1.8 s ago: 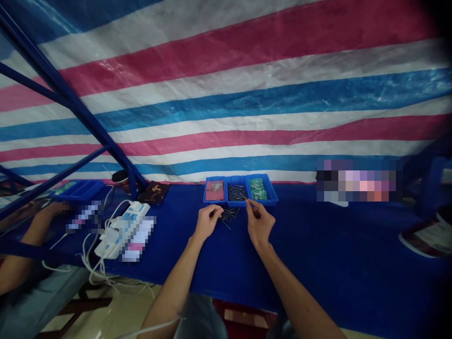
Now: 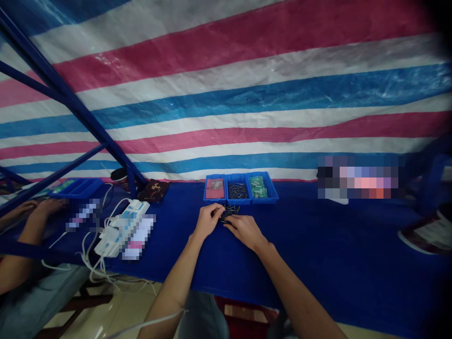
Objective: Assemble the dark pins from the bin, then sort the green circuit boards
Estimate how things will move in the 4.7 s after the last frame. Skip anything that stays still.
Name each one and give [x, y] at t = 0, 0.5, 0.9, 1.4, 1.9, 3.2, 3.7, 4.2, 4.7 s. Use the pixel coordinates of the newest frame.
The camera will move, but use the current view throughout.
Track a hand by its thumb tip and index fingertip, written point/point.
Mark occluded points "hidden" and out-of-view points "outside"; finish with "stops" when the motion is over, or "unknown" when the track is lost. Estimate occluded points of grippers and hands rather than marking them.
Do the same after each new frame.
dark pin: hidden [226, 220] [228, 213] stops
right hand: [226, 224]/[224, 223] [228, 222]/[228, 223] [232, 216]/[230, 214] [230, 214]/[228, 213] [235, 211]/[232, 211] [232, 212]/[230, 211] [232, 212]/[232, 218] stops

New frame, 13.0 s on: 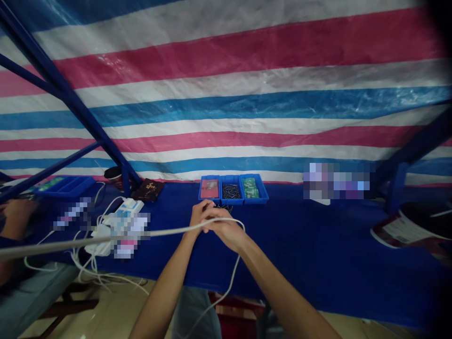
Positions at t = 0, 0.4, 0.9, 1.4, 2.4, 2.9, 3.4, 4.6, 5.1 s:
right hand: [196, 224]/[196, 225] [261, 306]/[244, 303] [224, 208]/[225, 207] [223, 210]/[221, 211] [223, 209]/[225, 218] [225, 211]/[221, 211] stops

